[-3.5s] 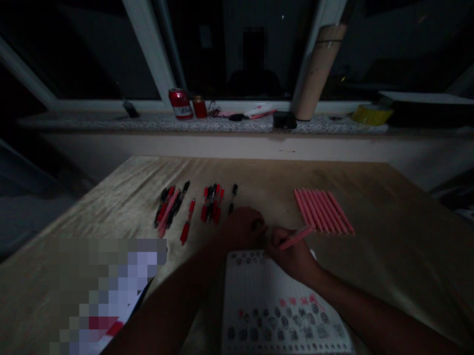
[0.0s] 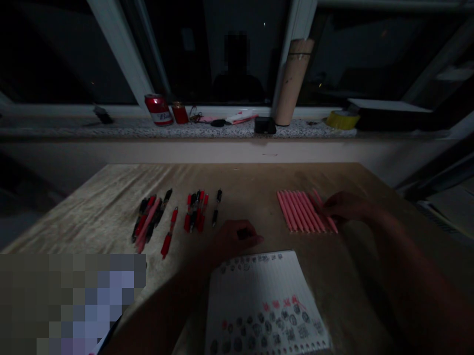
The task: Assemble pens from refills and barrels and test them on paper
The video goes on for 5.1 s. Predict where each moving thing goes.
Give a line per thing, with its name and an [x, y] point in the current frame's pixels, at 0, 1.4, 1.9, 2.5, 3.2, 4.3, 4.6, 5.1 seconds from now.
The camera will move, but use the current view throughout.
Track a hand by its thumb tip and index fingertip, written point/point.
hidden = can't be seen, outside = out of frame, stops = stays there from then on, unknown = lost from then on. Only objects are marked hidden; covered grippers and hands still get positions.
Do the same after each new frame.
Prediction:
bunch of red and black pens: [152, 219] [152, 219] [152, 219] [152, 219] [152, 219] [161, 210] [188, 210] [184, 212]
left hand: [261, 240]/[254, 242] [260, 238]/[254, 241] [259, 239]/[254, 241] [259, 238]/[253, 241] [246, 228]/[241, 229] [189, 200]/[157, 197] [216, 210]/[188, 194] [197, 219]/[183, 203]

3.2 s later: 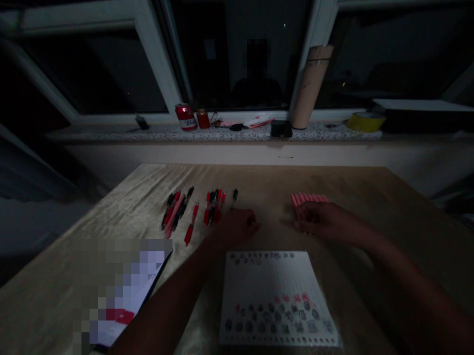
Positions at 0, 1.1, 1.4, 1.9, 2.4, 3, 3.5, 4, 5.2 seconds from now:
pink pen barrel: hidden hidden hidden hidden hidden hidden [192, 214] [253, 222] [273, 227]
bunch of red and black pens: [178, 211] [186, 203] [209, 204] [205, 206] [188, 205] [185, 227] [176, 251] stops
left hand: [259, 225]/[255, 225] [209, 196]/[182, 192] [232, 206]/[208, 190] [215, 213]/[203, 198] [200, 220]/[189, 203] [181, 217]/[175, 223] [195, 204]/[199, 201] [247, 219]/[245, 218] [256, 233]/[254, 228]
right hand: [296, 223]/[303, 225] [289, 238]/[288, 231] [288, 245]/[283, 236] [283, 253]/[277, 242] [260, 242]/[263, 242] [268, 241]/[266, 242] [269, 241]/[267, 243] [268, 233]/[266, 228] [302, 214]/[284, 223]

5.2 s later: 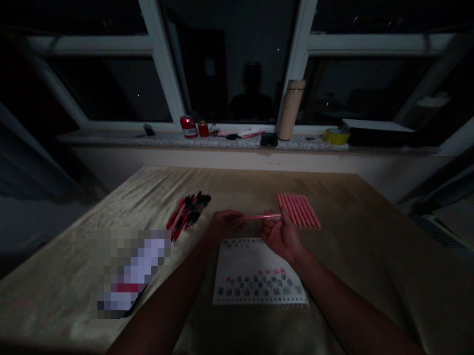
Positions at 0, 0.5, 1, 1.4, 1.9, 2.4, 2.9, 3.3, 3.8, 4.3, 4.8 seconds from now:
pink pen barrel: [259, 217] [260, 217] [258, 217] [259, 217] [260, 217] [260, 217] [257, 219] [256, 221] [254, 217] [249, 217] [247, 216]
left hand: [245, 221]/[244, 218] [244, 220]/[243, 218] [236, 213]/[240, 217] [240, 216]/[243, 219] [243, 218]/[244, 224] [244, 218]/[243, 222] [245, 221]/[241, 221] [245, 222]/[242, 222] [242, 213]/[237, 224] [238, 212]/[232, 225] [237, 210]/[231, 224]
right hand: [282, 207]/[268, 214] [285, 207]/[270, 214] [286, 207]/[275, 214] [286, 207]/[276, 215] [287, 206]/[276, 215] [284, 205]/[272, 213] [269, 216]/[268, 221] [267, 221]/[268, 224] [265, 216]/[266, 223] [262, 221]/[259, 219] [260, 219]/[255, 218]

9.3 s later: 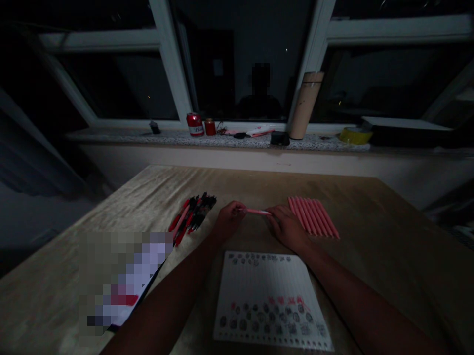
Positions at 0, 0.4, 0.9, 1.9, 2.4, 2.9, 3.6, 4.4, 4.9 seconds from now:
pink pen barrel: [253, 211] [252, 210] [247, 210] [235, 205] [246, 212] stops
left hand: [246, 210]/[245, 212] [243, 205]/[240, 217] [239, 204]/[236, 216] [230, 200]/[231, 214] [244, 213]/[242, 214] [250, 213]/[249, 213] [245, 209]/[244, 215] [249, 219]/[252, 217] [250, 213]/[248, 213]

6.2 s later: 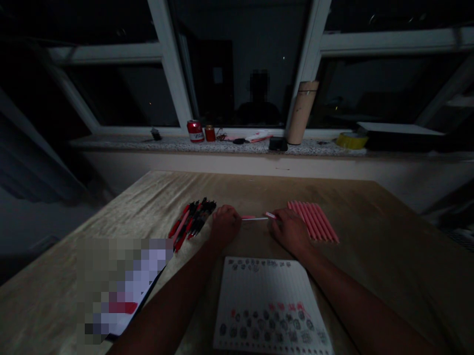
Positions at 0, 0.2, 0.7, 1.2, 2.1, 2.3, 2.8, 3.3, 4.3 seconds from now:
pink pen top section: [271, 215] [270, 215] [267, 220] [266, 224] [269, 221] [269, 221] [268, 222] [265, 226] [264, 228]
right hand: [275, 220]/[272, 217] [275, 220]/[272, 217] [271, 225]/[267, 223] [270, 227]/[264, 225] [272, 225]/[270, 222] [272, 225]/[269, 222] [272, 226]/[268, 223] [268, 230]/[263, 227] [268, 231]/[262, 227]

